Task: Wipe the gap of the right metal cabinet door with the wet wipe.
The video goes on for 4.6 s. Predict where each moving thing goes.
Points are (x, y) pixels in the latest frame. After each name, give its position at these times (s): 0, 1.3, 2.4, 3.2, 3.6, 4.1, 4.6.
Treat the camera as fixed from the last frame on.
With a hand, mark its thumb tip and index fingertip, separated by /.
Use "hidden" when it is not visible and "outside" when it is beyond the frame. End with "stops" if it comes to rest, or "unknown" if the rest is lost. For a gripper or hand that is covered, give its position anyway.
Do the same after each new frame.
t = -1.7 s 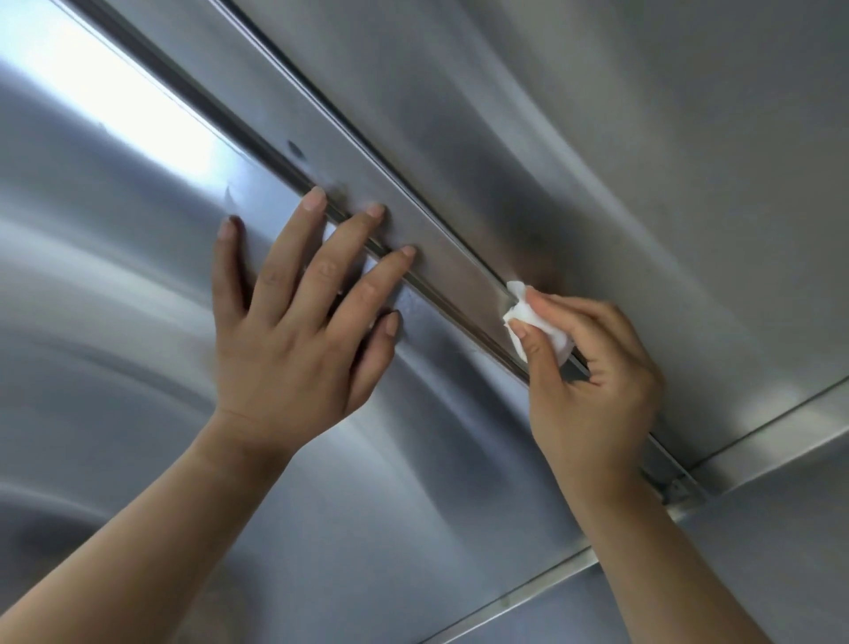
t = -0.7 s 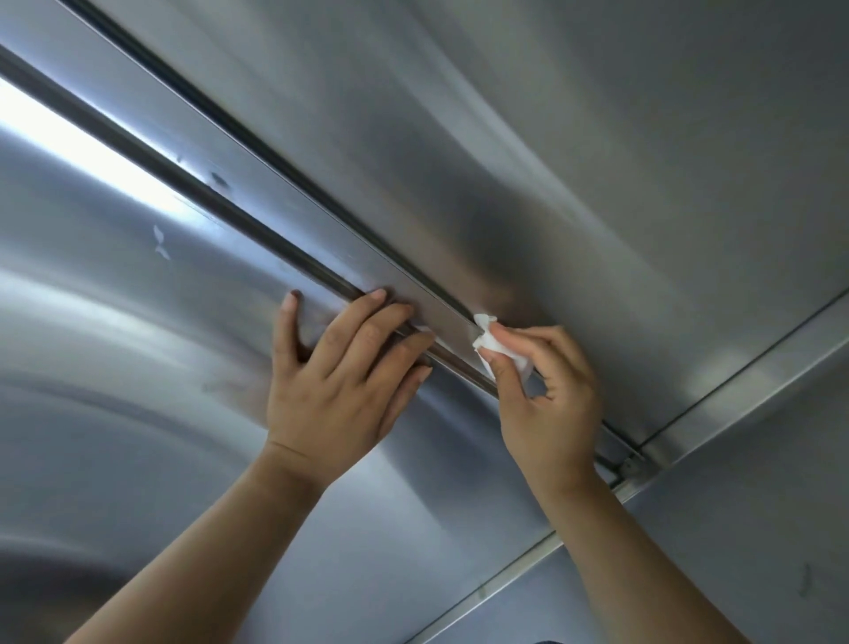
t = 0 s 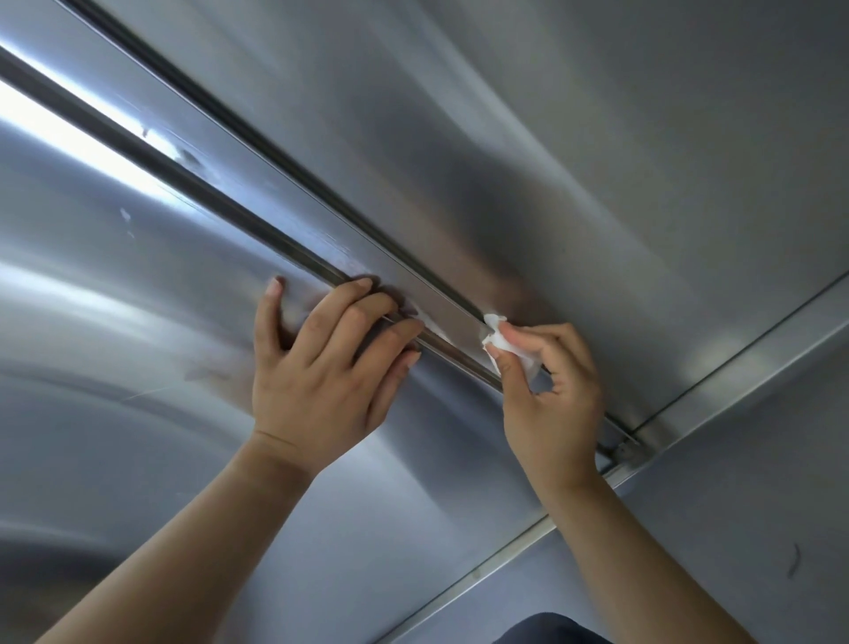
white wet wipe: (508, 347) (517, 350) (561, 387) (549, 377) (575, 398) (600, 419) (612, 427)
left hand: (400, 331)/(397, 305) (423, 354)/(402, 308) (454, 373)/(442, 338) (495, 402)/(483, 375) (498, 401)/(481, 374) (515, 406)/(504, 385) (514, 407)/(501, 389)
right hand: (496, 344)/(499, 326) (507, 347)/(515, 330) (554, 382)/(561, 370) (542, 374)/(548, 355) (567, 392)/(574, 376) (590, 415)/(597, 401) (603, 423)/(609, 410)

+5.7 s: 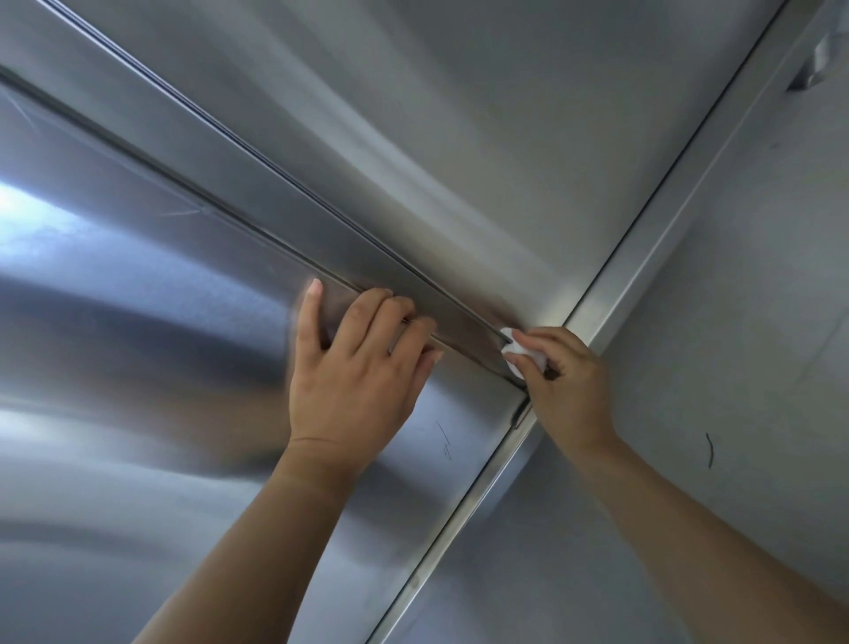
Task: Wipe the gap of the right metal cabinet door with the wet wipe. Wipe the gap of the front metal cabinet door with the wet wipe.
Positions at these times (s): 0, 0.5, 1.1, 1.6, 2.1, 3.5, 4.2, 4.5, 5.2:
white wet wipe: (521, 353) (562, 342) (499, 226) hidden hidden hidden hidden hidden hidden
left hand: (422, 329)/(405, 319) (421, 331)/(407, 304) (364, 337)/(367, 297) unknown
right hand: (514, 351)/(513, 331) (545, 333)/(545, 312) (463, 222)/(430, 183) unknown

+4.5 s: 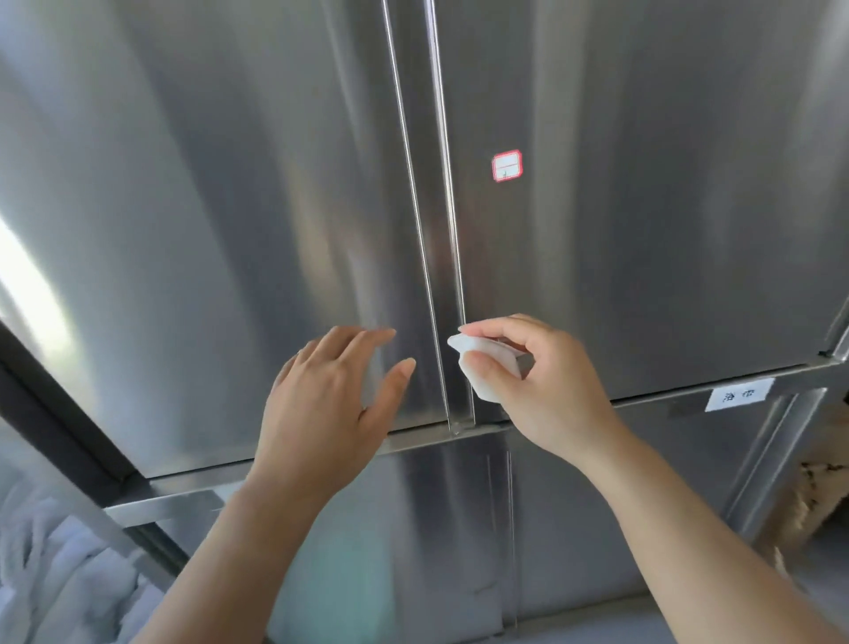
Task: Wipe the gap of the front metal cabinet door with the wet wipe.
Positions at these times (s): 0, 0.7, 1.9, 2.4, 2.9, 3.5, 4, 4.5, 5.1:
white wet wipe: (484, 361) (425, 60) outside outside outside outside outside outside outside
left hand: (407, 360)/(393, 337) (332, 62)/(322, 45) outside outside outside outside outside outside outside
right hand: (470, 350)/(459, 332) (407, 47)/(388, 27) outside outside outside outside outside outside outside

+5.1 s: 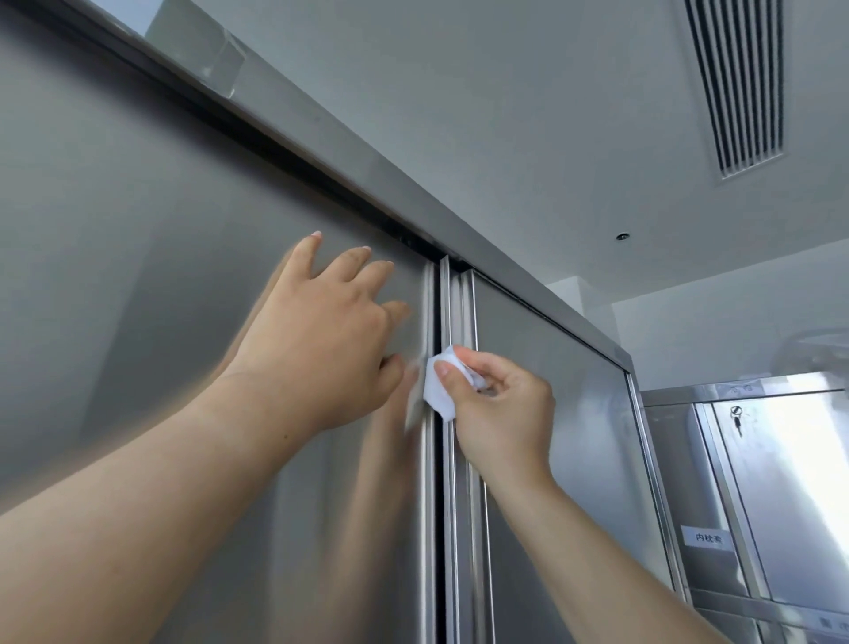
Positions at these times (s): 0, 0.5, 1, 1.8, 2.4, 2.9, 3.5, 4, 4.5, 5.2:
white wet wipe: (447, 381) (448, 380) (448, 400) (450, 442) (453, 533) (454, 545) (453, 535) (454, 618) outside outside
left hand: (413, 348)/(409, 302) (416, 359)/(421, 297) (405, 388)/(396, 322) (364, 448)/(360, 377) (358, 472)/(360, 404) (368, 516)/(352, 435) (362, 516)/(353, 434) (368, 627)/(365, 531) (369, 618)/(367, 526) (368, 618)/(365, 526)
right hand: (441, 360)/(449, 344) (442, 365)/(450, 348) (442, 384)/(447, 363) (445, 426)/(458, 401) (447, 516)/(455, 482) (445, 519)/(464, 492) (447, 516)/(465, 488) (446, 603)/(464, 565) outside (450, 624)/(465, 592)

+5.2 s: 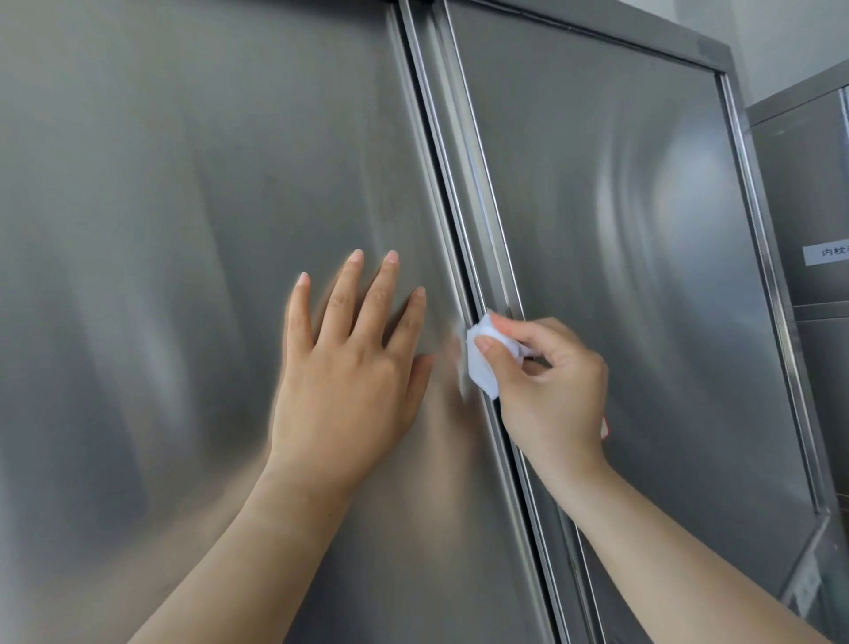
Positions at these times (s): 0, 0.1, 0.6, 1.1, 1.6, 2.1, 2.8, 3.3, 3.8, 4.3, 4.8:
white wet wipe: (488, 353) (500, 401) (510, 435) (519, 474) (527, 493) (528, 500) (516, 459) (532, 511) (537, 538) (552, 598) outside
left hand: (412, 345)/(395, 290) (411, 345)/(396, 289) (429, 408)/(410, 349) (426, 407)/(409, 348) (430, 412)/(418, 378) (453, 464)/(434, 413) (453, 464)/(435, 415) (475, 534)/(461, 484) (473, 534)/(458, 484) (474, 541)/(459, 489) (497, 607)/(493, 549)
right hand: (485, 341)/(487, 314) (500, 393)/(501, 367) (506, 423)/(506, 401) (515, 459)/(520, 437) (520, 478)/(527, 457) (521, 482)/(527, 464) (513, 445)/(521, 425) (527, 496)/(533, 476) (534, 524)/(541, 509) (551, 589)/(556, 568) outside/(567, 631)

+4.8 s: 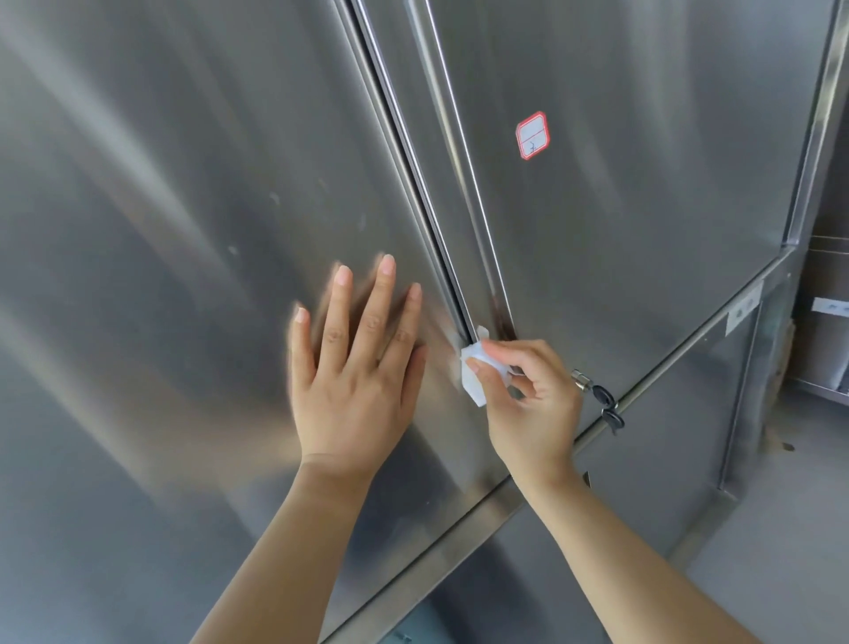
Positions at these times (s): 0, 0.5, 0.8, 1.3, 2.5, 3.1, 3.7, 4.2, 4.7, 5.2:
white wet wipe: (482, 370) (490, 402) (478, 369) (489, 404) (515, 467) (519, 482) (562, 485) (678, 516) (617, 496) (591, 495)
left hand: (411, 334)/(403, 284) (410, 334)/(402, 285) (416, 366)/(418, 320) (422, 382)/(420, 332) (441, 414)/(439, 359) (445, 414)/(450, 368) (438, 413)/(444, 367) (575, 521)/(552, 474) (559, 506)/(552, 468) (559, 503)/(554, 472)
right hand: (479, 359)/(479, 347) (490, 390)/(493, 382) (478, 357)/(482, 340) (495, 395)/(494, 382) (512, 458)/(518, 452) (523, 475)/(525, 470) (563, 479)/(567, 467) (673, 504)/(677, 489) (612, 487)/(617, 479) (585, 479)/(597, 482)

